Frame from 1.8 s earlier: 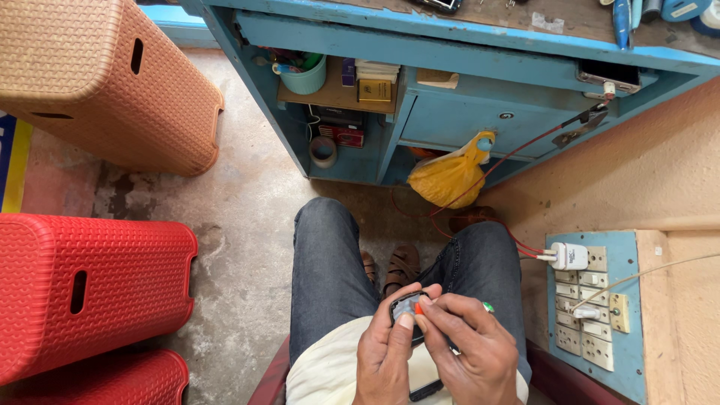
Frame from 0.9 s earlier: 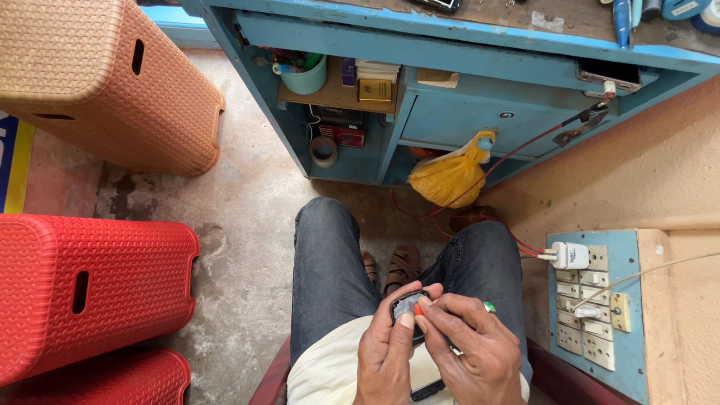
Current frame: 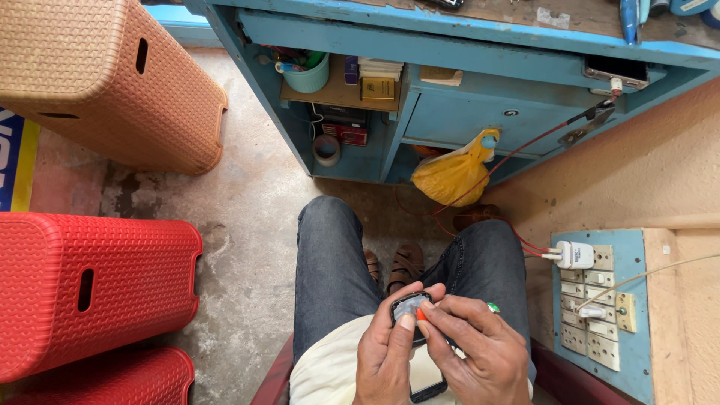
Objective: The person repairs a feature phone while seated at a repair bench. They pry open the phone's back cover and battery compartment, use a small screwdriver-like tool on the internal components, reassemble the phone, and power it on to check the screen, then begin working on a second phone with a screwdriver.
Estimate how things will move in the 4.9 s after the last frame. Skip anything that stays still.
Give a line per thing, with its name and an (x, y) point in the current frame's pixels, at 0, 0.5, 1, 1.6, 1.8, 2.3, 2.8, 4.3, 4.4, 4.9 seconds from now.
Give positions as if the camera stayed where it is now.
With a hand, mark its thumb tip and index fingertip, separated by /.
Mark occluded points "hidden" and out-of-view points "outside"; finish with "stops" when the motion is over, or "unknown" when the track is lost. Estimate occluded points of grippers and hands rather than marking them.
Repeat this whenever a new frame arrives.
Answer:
phone front cover with keypad: (417, 336) (418, 337) (416, 335) (413, 333) (413, 333) (416, 342) (420, 344) (401, 234) (409, 232) (424, 231)
long orange-handled tool: (422, 314) (422, 312) (420, 311) (417, 309) (415, 309) (447, 325) (456, 328) (572, 11) stops
left hand: (404, 315)/(418, 286) (405, 314)/(419, 285) (406, 314)/(418, 288) (402, 313)/(414, 286) (402, 311)/(412, 285) (402, 312)/(415, 284) (411, 315)/(420, 284) (386, 208)/(396, 185) (396, 202)/(406, 180) (412, 199)/(425, 178)
right hand: (423, 324)/(429, 305) (424, 322)/(429, 302) (421, 320)/(427, 301) (419, 320)/(423, 300) (416, 319)/(421, 300) (427, 319)/(434, 300) (426, 315)/(430, 299) outside outside (634, 12)/(624, 1)

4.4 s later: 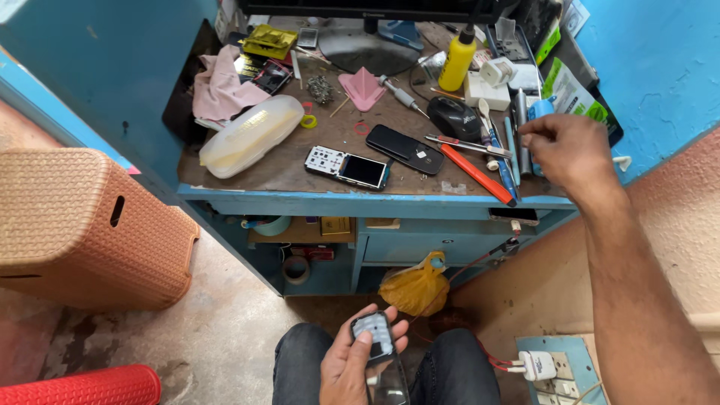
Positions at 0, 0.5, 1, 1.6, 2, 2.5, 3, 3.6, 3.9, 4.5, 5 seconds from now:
phone front cover with keypad: (379, 359) (393, 357) (399, 359) (406, 371) (406, 382) (416, 393) (421, 404) outside outside stops
metal tweezers: (501, 150) (501, 150) (498, 141) (505, 126) (522, 116) (540, 100) (509, 337) (521, 386) (517, 399) outside outside
left hand: (362, 329)/(371, 303) (377, 325)/(387, 301) (384, 324)/(393, 303) (391, 331)/(403, 307) (380, 330)/(406, 321) (394, 343)/(412, 335) (397, 359)/(415, 342) (399, 370)/(420, 353) (400, 368)/(422, 352) (402, 370)/(424, 354) (410, 378)/(431, 363)
right hand: (525, 138)/(523, 131) (521, 160)/(512, 151) (498, 159)/(506, 152) (483, 149)/(516, 138) (510, 135)/(517, 128) (526, 104)/(527, 91) (474, 342)/(473, 337) (488, 377)/(484, 360) (488, 393)/(484, 373) (480, 399)/(477, 378) outside/(451, 386)

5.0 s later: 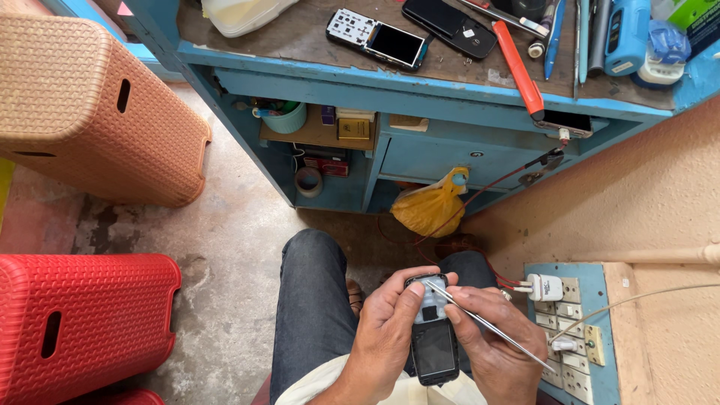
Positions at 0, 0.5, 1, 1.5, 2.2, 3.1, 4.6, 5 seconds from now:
phone front cover with keypad: (432, 327) (430, 329) (428, 336) (429, 340) (431, 339) (431, 343) (429, 338) (426, 333)
metal tweezers: (489, 326) (482, 333) (464, 343) (467, 344) (479, 345) (471, 349) (467, 290) (467, 285)
left hand: (417, 283)/(440, 273) (416, 283)/(439, 273) (416, 288)/(439, 278) (422, 291)/(444, 284) (423, 293)/(445, 282) (424, 295)/(447, 288) (412, 296)/(426, 265) (414, 294)/(426, 265)
right hand: (447, 311)/(457, 294) (443, 317)/(452, 300) (438, 320)/(447, 311) (441, 319)/(450, 314) (445, 321)/(459, 309) (444, 320)/(456, 321) (442, 307)/(448, 301) (454, 299)/(455, 293)

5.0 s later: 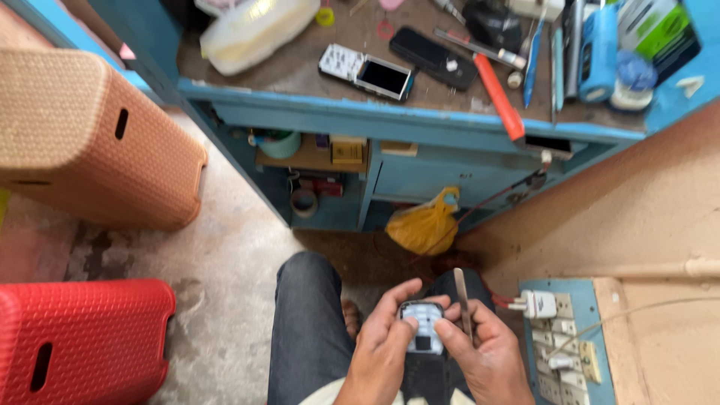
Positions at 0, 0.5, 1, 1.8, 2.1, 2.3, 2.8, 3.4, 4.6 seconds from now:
phone front cover with keypad: (424, 353) (422, 330) (392, 326) (383, 338) (411, 361) (404, 345) (414, 335) (419, 341) (433, 364)
phone body with screen and circuit board: (364, 72) (364, 72) (364, 72) (478, 151) (548, 305) (517, 321) (438, 329) (422, 335) (433, 382)
metal tweezers: (462, 304) (561, 62) (540, 82) stops
left hand: (411, 315)/(422, 285) (413, 321)/(426, 318) (381, 311)/(399, 302) (333, 294)/(391, 285) (360, 331)/(444, 325) (350, 299)/(411, 290) (365, 292)/(411, 279) (373, 309)/(422, 281) (433, 389)/(425, 364)
right hand: (450, 318)/(451, 312) (560, 82)/(569, 72) (403, 97)/(415, 57) (489, 193)/(485, 149) (566, 321)/(534, 275) (558, 320)/(513, 290) (447, 349)/(445, 314) (417, 364)/(421, 338) (448, 391)/(458, 365)

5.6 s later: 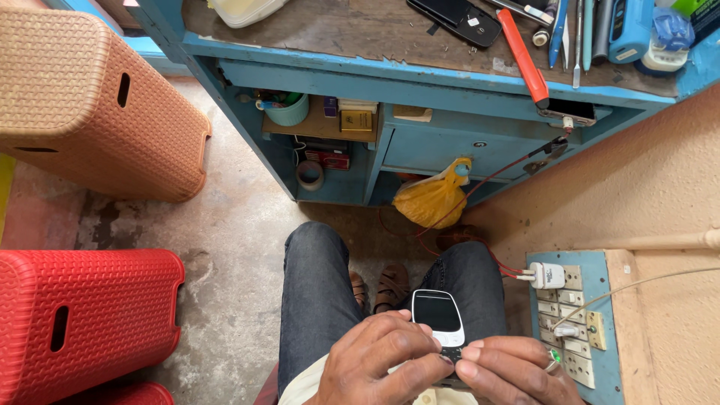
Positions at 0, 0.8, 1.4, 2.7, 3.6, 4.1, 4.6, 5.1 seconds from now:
phone front cover with keypad: (442, 335) (430, 341) (437, 343) (444, 343) (442, 343) (442, 343) (405, 309) (408, 309)
phone body with screen and circuit board: (442, 342) (430, 348) (437, 347) (444, 346) (442, 347) (442, 347) (404, 319) (406, 319)
left hand: (443, 377)/(442, 366) (434, 362)/(421, 332) (432, 383)/(419, 360) (420, 373)/(415, 371) (419, 372)/(413, 372) (418, 372)/(413, 368) (370, 320)/(362, 301) (375, 323)/(365, 305)
right hand: (462, 370)/(463, 357) (437, 353)/(447, 320) (444, 336)/(448, 320) (454, 338)/(451, 324) (454, 337)/(450, 325) (454, 337)/(449, 324) (436, 336)/(436, 314) (425, 340)/(421, 312)

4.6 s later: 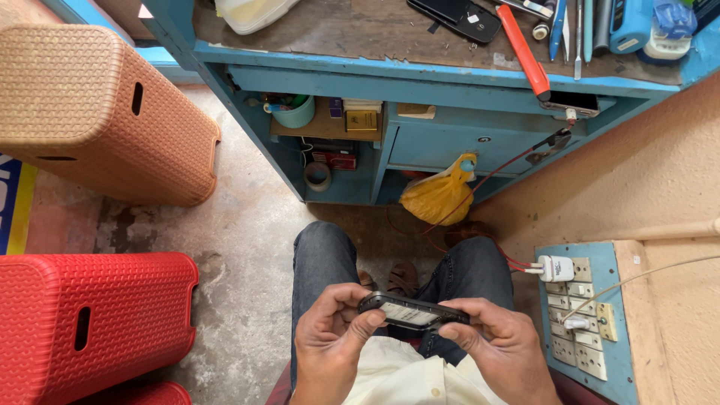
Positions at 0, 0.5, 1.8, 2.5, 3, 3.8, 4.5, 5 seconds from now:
phone front cover with keypad: (414, 304) (417, 304) (437, 335) (438, 327) (439, 317) (422, 333) (426, 338) (426, 338)
phone body with screen and circuit board: (413, 314) (416, 314) (435, 343) (439, 333) (439, 323) (421, 336) (425, 341) (425, 342)
left hand: (380, 315)/(371, 296) (385, 317)/(374, 300) (427, 360)/(414, 342) (420, 341)/(411, 325) (414, 330)/(414, 307) (399, 341)/(411, 324) (400, 346)/(410, 328) (400, 348)/(410, 329)
right hand: (446, 330)/(445, 308) (434, 334)/(430, 307) (447, 344)/(452, 320) (449, 341)/(452, 314) (457, 337)/(462, 310) (437, 383)/(448, 361) (455, 378)/(466, 361) (446, 382)/(464, 354)

